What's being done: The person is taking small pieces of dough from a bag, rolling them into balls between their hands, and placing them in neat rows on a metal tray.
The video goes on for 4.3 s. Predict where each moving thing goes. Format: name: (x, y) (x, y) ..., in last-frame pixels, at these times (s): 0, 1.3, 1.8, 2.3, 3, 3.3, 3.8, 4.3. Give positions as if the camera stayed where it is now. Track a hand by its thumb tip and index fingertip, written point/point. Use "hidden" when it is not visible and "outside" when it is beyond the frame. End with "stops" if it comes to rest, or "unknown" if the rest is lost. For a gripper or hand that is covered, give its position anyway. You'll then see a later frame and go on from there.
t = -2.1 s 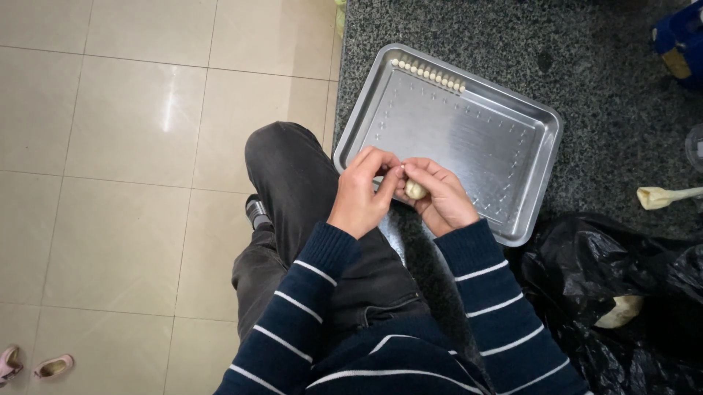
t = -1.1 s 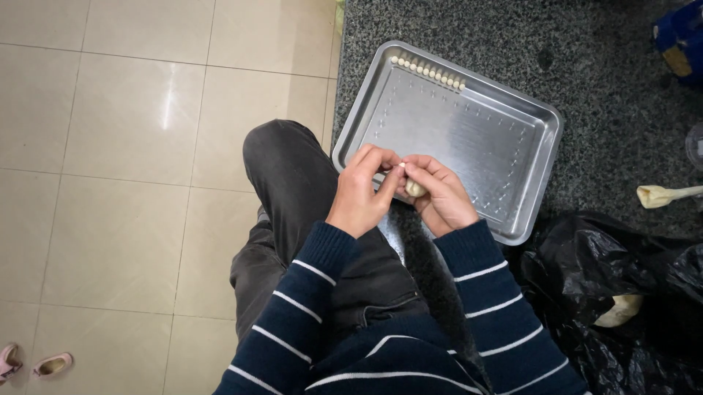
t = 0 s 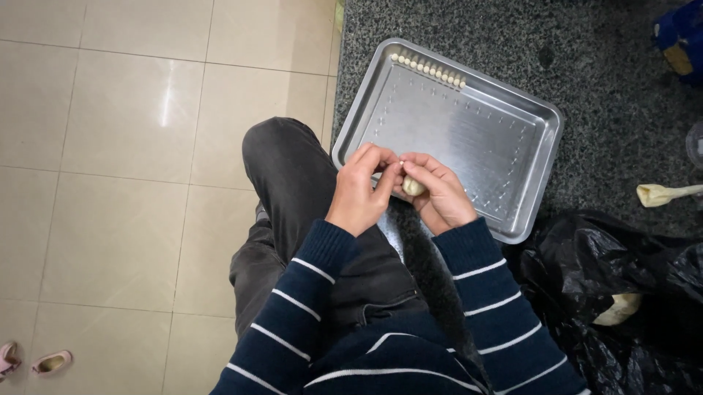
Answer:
large dough lump: (413, 185) (502, 116) hidden hidden hidden (441, 125) (403, 160) (407, 159)
small dough ball: (401, 162) (483, 99) (469, 86) (468, 87) stops
left hand: (396, 164)/(395, 164) (394, 147)/(401, 127) (398, 149)/(401, 132) (405, 152)/(404, 136) (403, 151)/(402, 136) (399, 150)/(401, 137) (394, 163)/(404, 149) (398, 162)/(397, 151)
right hand: (406, 165)/(401, 160) (483, 107)/(487, 99) (468, 97)/(470, 93) (467, 98)/(469, 96) (481, 91)/(478, 90) (457, 117)/(444, 100) (405, 164)/(406, 132) (403, 170)/(409, 137)

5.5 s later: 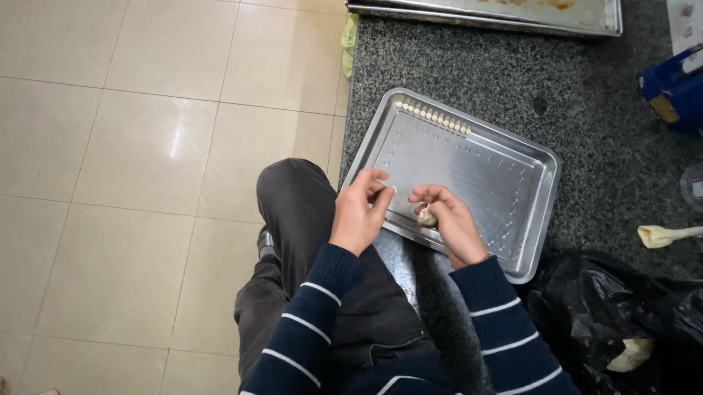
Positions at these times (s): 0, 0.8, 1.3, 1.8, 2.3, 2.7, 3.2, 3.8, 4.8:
left hand: (389, 190)/(386, 179) (400, 204)/(404, 193) (398, 200)/(401, 190) (390, 194)/(402, 190) (398, 199)/(395, 188) (396, 196)/(400, 193) (397, 195)/(401, 194) (399, 196)/(398, 191) (395, 192)/(396, 191)
right hand: (428, 208)/(414, 192) (402, 202)/(401, 196) (411, 197)/(403, 192) (402, 197)/(401, 190) (405, 196)/(402, 190) (405, 195)/(402, 190) (404, 194)/(400, 192) (403, 193)/(403, 187) (402, 194)/(398, 190)

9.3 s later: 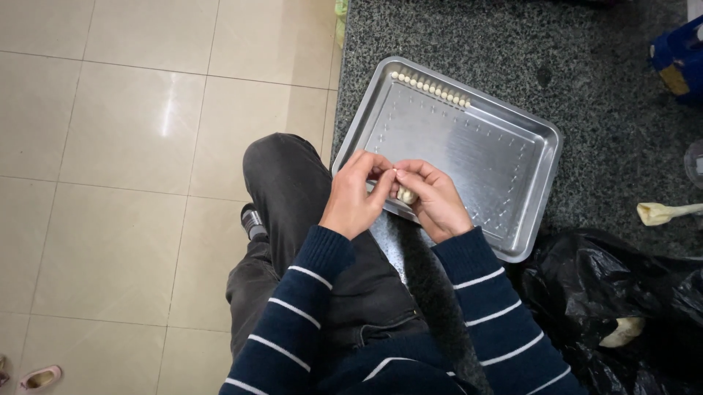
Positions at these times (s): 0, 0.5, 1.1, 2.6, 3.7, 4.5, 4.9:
large dough lump: (406, 194) (406, 194) (405, 194) (408, 198) (506, 136) hidden hidden
small dough ball: (394, 170) (395, 171) (394, 170) (395, 173) (484, 121) (472, 111) (471, 112)
left hand: (392, 174)/(389, 170) (394, 174)/(391, 169) (391, 172)/(390, 171) (390, 173)/(395, 169) (400, 181)/(399, 161) (406, 187)/(401, 169) (407, 188)/(402, 170)
right hand: (396, 173)/(395, 167) (397, 174)/(396, 167) (395, 175)/(394, 167) (398, 170)/(394, 171) (486, 124)/(489, 115) (474, 116)/(476, 112) (472, 116)/(474, 112)

